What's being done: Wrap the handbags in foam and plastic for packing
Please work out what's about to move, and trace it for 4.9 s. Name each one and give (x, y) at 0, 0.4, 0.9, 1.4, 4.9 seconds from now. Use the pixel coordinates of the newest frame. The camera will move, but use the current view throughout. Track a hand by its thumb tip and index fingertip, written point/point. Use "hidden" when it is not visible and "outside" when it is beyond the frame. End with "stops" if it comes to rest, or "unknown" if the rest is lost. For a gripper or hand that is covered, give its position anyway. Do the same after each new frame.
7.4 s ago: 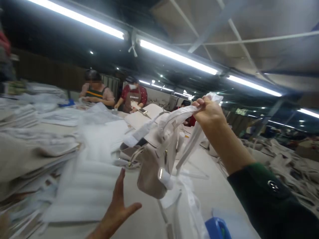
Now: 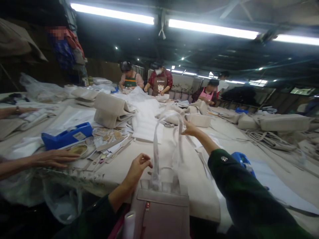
beige handbag with wrapped straps: hidden (162, 217) (163, 220) (161, 225) (145, 191)
left hand: (153, 161)/(150, 160) (159, 166)/(164, 161) (174, 175)/(176, 177) (169, 187)/(171, 190) (122, 135)/(120, 134)

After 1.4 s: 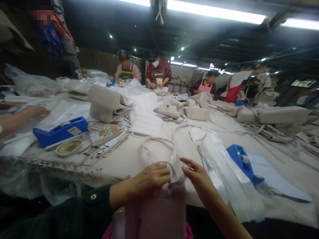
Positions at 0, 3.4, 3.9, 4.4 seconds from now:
beige handbag with wrapped straps: (159, 214) (144, 182) stops
left hand: (166, 179)/(168, 182) (119, 129)/(116, 128) (114, 130)/(118, 130) (112, 105)/(110, 108)

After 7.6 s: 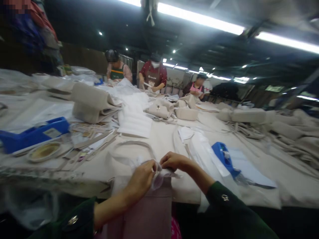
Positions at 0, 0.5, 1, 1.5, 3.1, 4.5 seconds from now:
beige handbag with wrapped straps: (147, 211) (159, 187) (153, 200) (153, 200) (142, 211) (131, 216)
small brown hang tag with string: hidden hidden hidden (157, 159) (176, 152) hidden
right hand: (161, 168)/(159, 169) (159, 165)/(158, 165) (171, 157)/(165, 149) (158, 163)/(160, 162) (178, 150)/(176, 152) (156, 206)/(152, 201)

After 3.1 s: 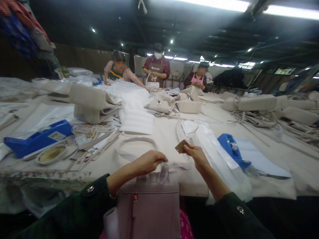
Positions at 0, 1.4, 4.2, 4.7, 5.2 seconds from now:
beige handbag with wrapped straps: (150, 211) (143, 212) hidden hidden (148, 220)
white foam sheet: (136, 121) hidden hidden hidden (134, 101)
left hand: (162, 161)/(169, 164) (119, 219)/(127, 192) unknown
right hand: (184, 145)/(182, 146) (165, 203)/(161, 197) unknown

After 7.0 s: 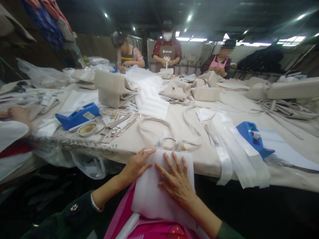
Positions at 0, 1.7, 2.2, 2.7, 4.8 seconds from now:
white foam sheet: (162, 186) (168, 179) (164, 175) (161, 170) hidden
left hand: (149, 162)/(155, 150) (167, 165)/(174, 164) unknown
right hand: (159, 181)/(157, 164) (149, 201)/(139, 194) unknown

